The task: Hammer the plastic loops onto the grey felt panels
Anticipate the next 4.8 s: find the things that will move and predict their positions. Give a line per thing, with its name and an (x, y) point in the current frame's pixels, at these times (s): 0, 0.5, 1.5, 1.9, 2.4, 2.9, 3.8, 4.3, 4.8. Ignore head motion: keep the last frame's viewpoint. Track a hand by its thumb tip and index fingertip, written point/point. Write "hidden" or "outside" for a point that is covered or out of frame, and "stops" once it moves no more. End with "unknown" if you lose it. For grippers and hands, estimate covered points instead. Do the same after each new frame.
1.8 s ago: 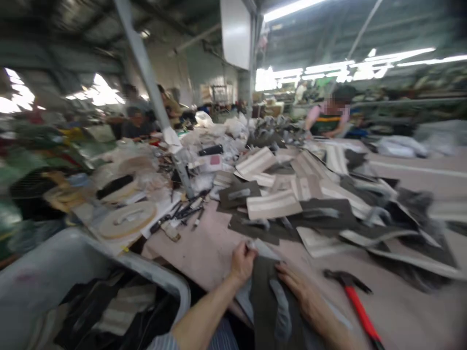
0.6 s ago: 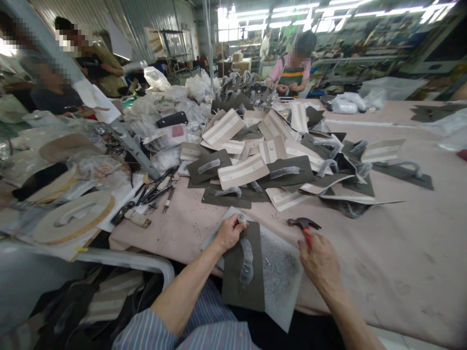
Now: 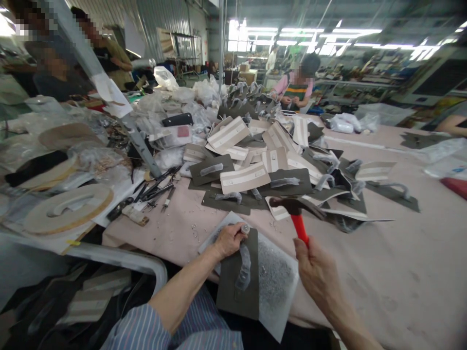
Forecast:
red and black claw hammer: (302, 236) (279, 241) (313, 273) (313, 273) (313, 273) (313, 273) (315, 273) (314, 249) (323, 252)
small metal punch: (244, 230) (244, 233) (227, 215) (221, 208) (230, 218) (245, 227) (249, 237) stops
grey felt panel with loop: (240, 271) (240, 272) (243, 275) (234, 275) (242, 271) (248, 275) stops
left hand: (244, 236)/(248, 235) (244, 237)/(249, 236) (236, 218)/(232, 215) (230, 213)/(226, 210) (237, 222)/(234, 219) (251, 231)/(249, 231) (251, 241)/(254, 239) stops
right hand: (294, 244)/(297, 255) (286, 242)/(289, 253) (259, 260)/(251, 256) (240, 255)/(236, 253) (243, 260)/(239, 268) (259, 285)/(242, 275) (313, 274)/(316, 271) (304, 259)/(307, 269) (315, 264)/(309, 273)

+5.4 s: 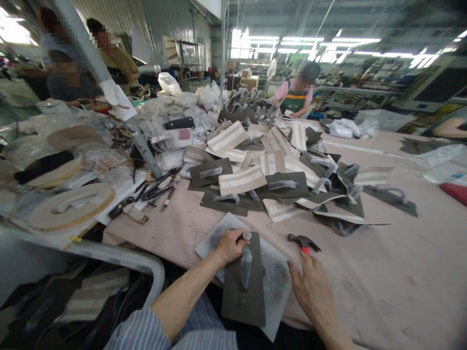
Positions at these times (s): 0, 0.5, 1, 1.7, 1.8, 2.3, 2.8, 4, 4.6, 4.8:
red and black claw hammer: (308, 262) (310, 272) (310, 272) (310, 272) (310, 272) (310, 272) (313, 275) hidden (302, 261) (306, 269)
small metal punch: (247, 236) (230, 224) (225, 228) (216, 233) (206, 233) (231, 221) (233, 224) (237, 231) (238, 231) (235, 225)
grey felt panel with loop: (244, 276) (280, 237) hidden hidden hidden hidden hidden hidden hidden hidden
grey felt panel with loop: (225, 203) (225, 203) (219, 202) (237, 249) (240, 257) (234, 267) stops
left hand: (247, 242)/(249, 243) (236, 228)/(235, 228) (236, 230)/(237, 230) (223, 234)/(223, 233) (215, 232)/(215, 232) (239, 226)/(236, 224) (238, 228)/(237, 227) (237, 235)/(241, 234) (239, 236)/(241, 234) (240, 232)/(239, 228)
right hand: (291, 262)/(296, 256) (274, 228)/(274, 237) (223, 205)/(223, 199) unknown

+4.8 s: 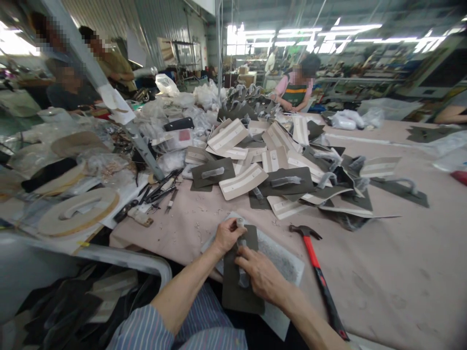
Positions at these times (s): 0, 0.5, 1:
small metal punch: (240, 224) (214, 197) (238, 217)
grey felt panel with loop: (243, 268) (241, 257) (246, 266)
left hand: (245, 230)/(244, 226) (228, 204)/(224, 199) (241, 221)/(240, 216)
right hand: (253, 270)/(237, 263) (251, 246)/(251, 244) (245, 241)/(252, 234)

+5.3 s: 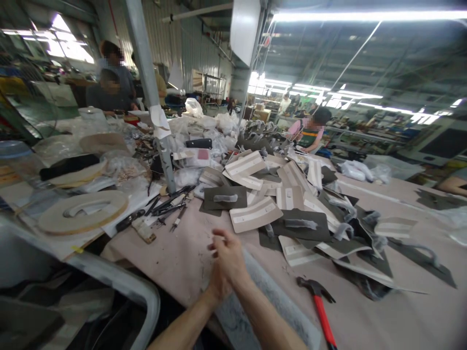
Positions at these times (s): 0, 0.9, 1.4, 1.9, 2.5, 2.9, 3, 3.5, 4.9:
red and black claw hammer: (324, 321) (324, 321) (324, 321) (334, 335) (341, 332) (328, 314) (366, 297) (327, 325) (335, 347)
small metal punch: hidden (223, 249) (252, 260) (253, 262) (256, 265) (256, 271) (256, 267) (257, 270) (246, 255)
grey felt panel with loop: (255, 215) (254, 314) (256, 323) (256, 320) (255, 323) (254, 327) (255, 323) (255, 326) (252, 328)
left hand: (237, 264)/(240, 259) (232, 252)/(230, 252) (259, 267)/(257, 265) (257, 269)/(257, 267) (258, 273)/(259, 272) (257, 275)/(260, 275) (257, 275)/(260, 274) (258, 276)/(261, 274) (254, 263)/(252, 258)
right hand: (225, 232)/(226, 232) (275, 309)/(258, 285) (280, 327)/(255, 296) (333, 342)/(332, 332) (332, 323)/(335, 339) (323, 313)/(330, 329) (352, 310)/(354, 322) (324, 329)/(330, 348) (251, 292)/(254, 285)

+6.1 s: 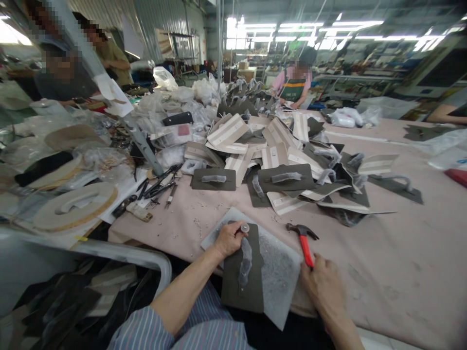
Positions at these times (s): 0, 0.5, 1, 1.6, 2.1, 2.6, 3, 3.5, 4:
red and black claw hammer: (310, 262) (303, 240) (278, 252) (308, 252) stops
small metal punch: (244, 229) (244, 227) (243, 229) (244, 229) (227, 217) (229, 218) (230, 218) (225, 212) (242, 218)
grey felt panel with loop: (243, 267) (241, 266) (241, 270) (241, 269) (250, 203) hidden hidden hidden hidden
grey felt panel with loop: (214, 179) (214, 179) (214, 179) (214, 179) (214, 179) (212, 181) (228, 182) (245, 259) (246, 264)
left hand: (243, 232)/(248, 232) (242, 232)/(247, 233) (243, 232)/(248, 231) (244, 233)/(246, 233) (228, 219)/(229, 219) unknown
right hand: (303, 261)/(308, 258) (294, 248)/(299, 260) (288, 252)/(291, 263) (261, 250)/(265, 240) (259, 194)/(258, 193) (205, 186)/(207, 177) (221, 180)/(226, 176) (243, 255)/(242, 251) (274, 256)/(275, 248)

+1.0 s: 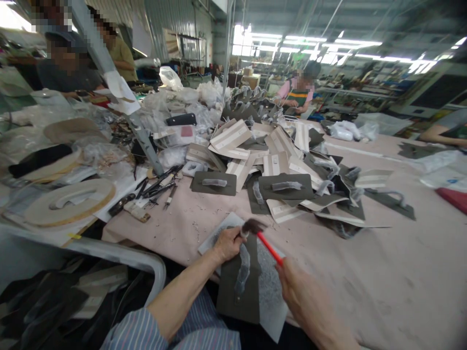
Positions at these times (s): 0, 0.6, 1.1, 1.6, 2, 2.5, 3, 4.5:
red and black claw hammer: (279, 262) (310, 264) (310, 264) (310, 264) (310, 264) (310, 264) (310, 264) hidden
small metal punch: (243, 235) (244, 235) (228, 222) (229, 222) (231, 223) (226, 216) (243, 223) (250, 232)
grey felt panel with loop: (239, 277) (239, 276) (253, 210) hidden hidden hidden hidden hidden
grey felt panel with loop: (214, 183) (214, 183) (214, 183) (213, 183) (229, 186) (243, 266) (243, 270) (243, 271)
left hand: (243, 238)/(248, 238) (245, 239)/(246, 240) (229, 224)/(229, 224) unknown
right hand: (290, 262)/(293, 274) (261, 258)/(265, 248) (263, 201)/(261, 199) (207, 189)/(209, 179) (224, 184)/(229, 181) (243, 261)/(241, 257) (274, 265)/(275, 256) unknown

